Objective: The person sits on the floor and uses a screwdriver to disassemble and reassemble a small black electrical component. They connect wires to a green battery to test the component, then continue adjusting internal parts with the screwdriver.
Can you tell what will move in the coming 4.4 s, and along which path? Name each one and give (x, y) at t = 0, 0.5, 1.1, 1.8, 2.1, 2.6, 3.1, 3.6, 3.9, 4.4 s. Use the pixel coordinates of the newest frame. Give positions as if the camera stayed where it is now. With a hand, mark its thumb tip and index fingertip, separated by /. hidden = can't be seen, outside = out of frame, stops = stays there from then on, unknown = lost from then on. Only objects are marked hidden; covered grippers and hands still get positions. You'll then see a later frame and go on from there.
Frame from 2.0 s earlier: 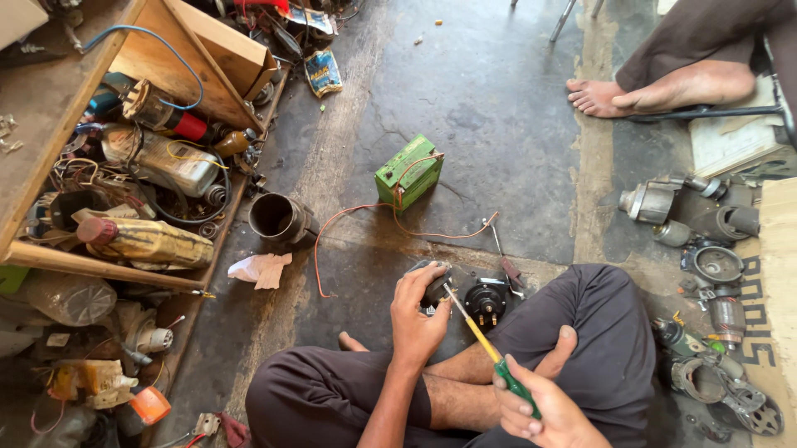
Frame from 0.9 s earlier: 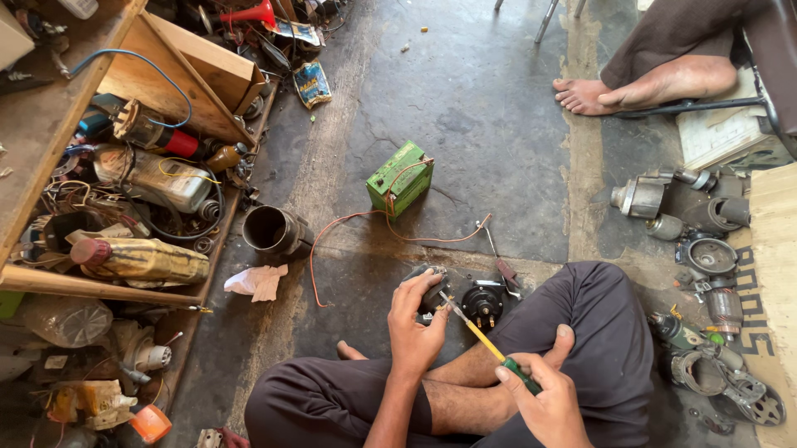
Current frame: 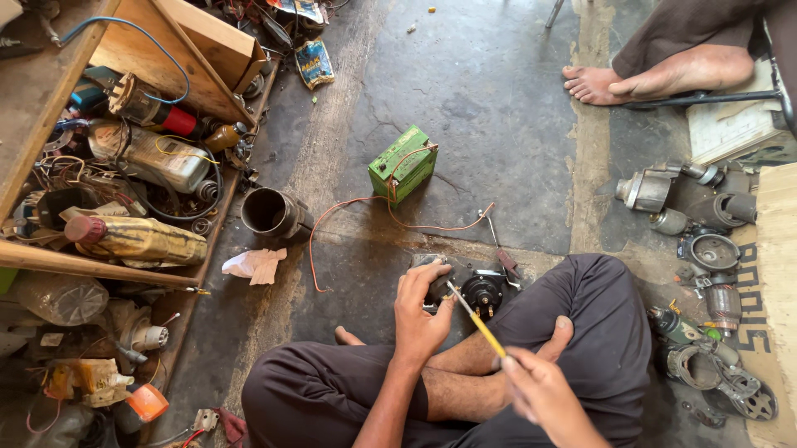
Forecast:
green-handled screwdriver with yellow shaft: (492, 340) (495, 347) (493, 346) (482, 345) (479, 344) (515, 334) (496, 332) (491, 330) (488, 329) (483, 327)
black snail-shaped vehicle horn: (437, 286) (439, 289) (442, 293) (438, 296) (432, 291) (428, 284) (431, 284) (415, 277) stops
left hand: (452, 297)/(445, 269) (457, 299)/(447, 269) (457, 303)/(447, 273) (457, 295)/(438, 279) (451, 293)/(427, 279) (431, 284)/(419, 266) (434, 286)/(416, 266) (396, 276)/(398, 268) (427, 287)/(402, 268) (432, 287)/(403, 268)
right hand: (520, 357)/(504, 350) (516, 351)/(493, 366) (506, 360)/(488, 359) (502, 353)/(490, 372) (495, 353)/(483, 365) (533, 361)/(523, 339) (511, 356)/(505, 330) (509, 357)/(504, 330) (502, 356)/(501, 330) (502, 356)/(499, 331)

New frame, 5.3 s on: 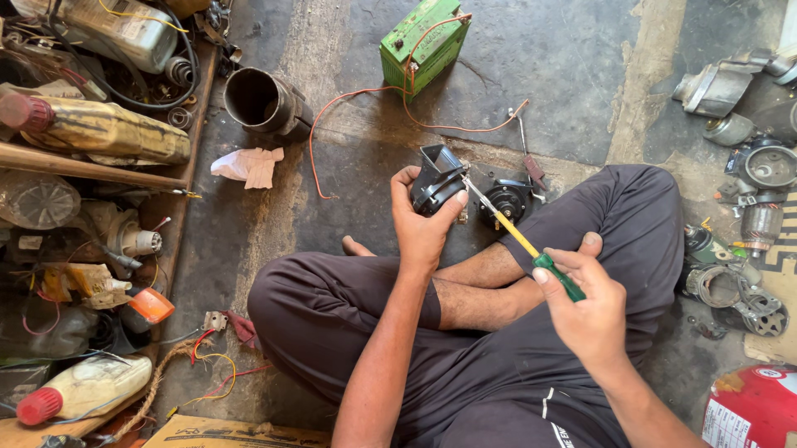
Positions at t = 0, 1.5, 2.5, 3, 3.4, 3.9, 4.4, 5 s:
green-handled screwdriver with yellow shaft: (524, 243) (514, 251) (515, 256) (516, 258) (514, 254) stops
right hand: (542, 274)/(549, 253) (539, 264)/(520, 278) (537, 269)/(528, 300) (538, 261)/(524, 289) (537, 264)/(520, 289) (544, 261)/(521, 280) (542, 265)/(520, 274) (537, 277)/(534, 259)

